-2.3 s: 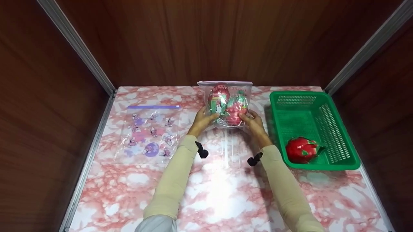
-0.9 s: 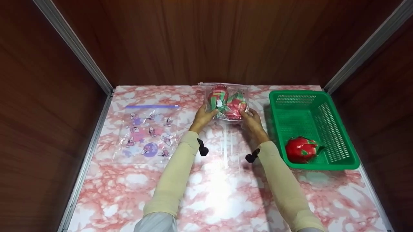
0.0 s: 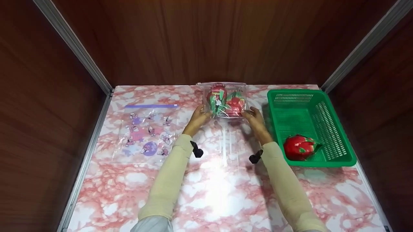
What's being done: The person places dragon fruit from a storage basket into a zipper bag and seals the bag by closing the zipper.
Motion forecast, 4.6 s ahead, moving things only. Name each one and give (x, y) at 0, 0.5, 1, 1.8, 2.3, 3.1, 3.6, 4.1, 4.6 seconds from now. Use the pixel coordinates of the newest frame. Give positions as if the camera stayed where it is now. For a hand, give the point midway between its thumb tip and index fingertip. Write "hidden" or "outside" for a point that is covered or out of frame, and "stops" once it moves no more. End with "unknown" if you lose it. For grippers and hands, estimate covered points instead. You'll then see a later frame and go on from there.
left hand: (212, 107) (207, 111) (205, 113) (200, 114) (191, 117) (172, 117) (161, 118) (154, 121) (145, 122)
right hand: (250, 108) (250, 110) (252, 112) (246, 112) (236, 116) (217, 120) (206, 125) (198, 128) (193, 132)

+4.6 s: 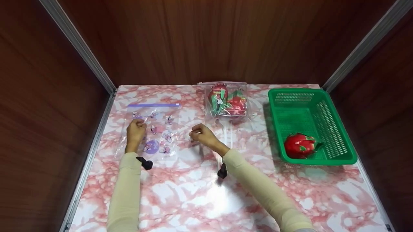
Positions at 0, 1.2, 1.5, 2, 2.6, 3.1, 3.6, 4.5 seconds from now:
purple cartoon-print zipper bag: (150, 132) (152, 132) (157, 131) (161, 135) (163, 137) (166, 135) (167, 130) (175, 124)
left hand: (148, 121) (136, 128) (135, 129) (137, 131) (139, 133) (141, 130) (143, 124) (150, 118)
right hand: (194, 130) (187, 138) (187, 138) (191, 137) (194, 139) (197, 136) (200, 131) (207, 119)

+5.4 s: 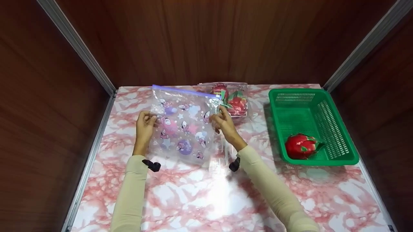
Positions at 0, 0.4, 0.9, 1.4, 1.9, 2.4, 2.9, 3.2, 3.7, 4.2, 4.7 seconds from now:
purple cartoon-print zipper bag: (184, 126) (186, 126) (186, 127) (189, 127) (192, 127) (194, 127) (194, 130) (194, 129) (195, 126) (196, 126) (197, 128)
left hand: (158, 113) (160, 112) (164, 111) (168, 111) (190, 114) (198, 106) (198, 107) (200, 105) (203, 106) (203, 108) (205, 113)
right hand: (216, 111) (216, 110) (214, 114) (214, 113) (213, 115) (208, 119) (204, 122) (205, 122) (206, 123) (206, 123) (208, 115)

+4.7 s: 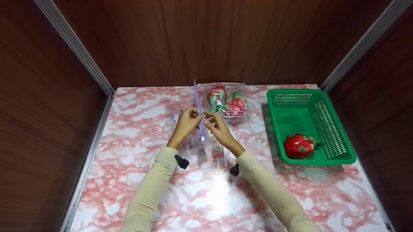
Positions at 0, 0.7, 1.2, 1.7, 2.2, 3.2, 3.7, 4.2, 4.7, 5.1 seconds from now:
left hand: (204, 113) (209, 120) (205, 120) (197, 117) (188, 114) (191, 111) stops
right hand: (207, 115) (209, 114) (212, 115) (218, 114) (223, 115) (220, 115) (221, 112) (227, 111) (234, 107) (241, 105)

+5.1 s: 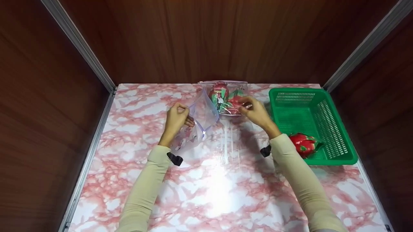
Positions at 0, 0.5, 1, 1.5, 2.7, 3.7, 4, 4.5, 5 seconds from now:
right hand: (242, 103) (250, 102) (259, 100) (268, 102) (286, 107) (298, 116) (300, 119) (301, 127) (299, 133)

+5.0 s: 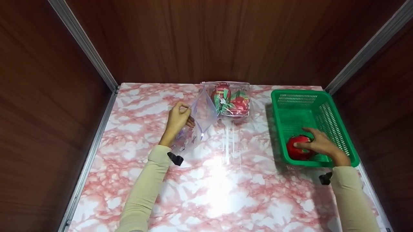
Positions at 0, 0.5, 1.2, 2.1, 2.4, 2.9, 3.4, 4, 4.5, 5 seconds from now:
red dragon fruit: (301, 148) (300, 147) (299, 142) (298, 137) (298, 137) (297, 137) (298, 136) (301, 133) (303, 129) (303, 126)
right hand: (301, 135) (299, 141) (300, 136) (299, 133) (301, 136) (301, 137) (301, 136) (304, 133) (306, 129) (307, 126)

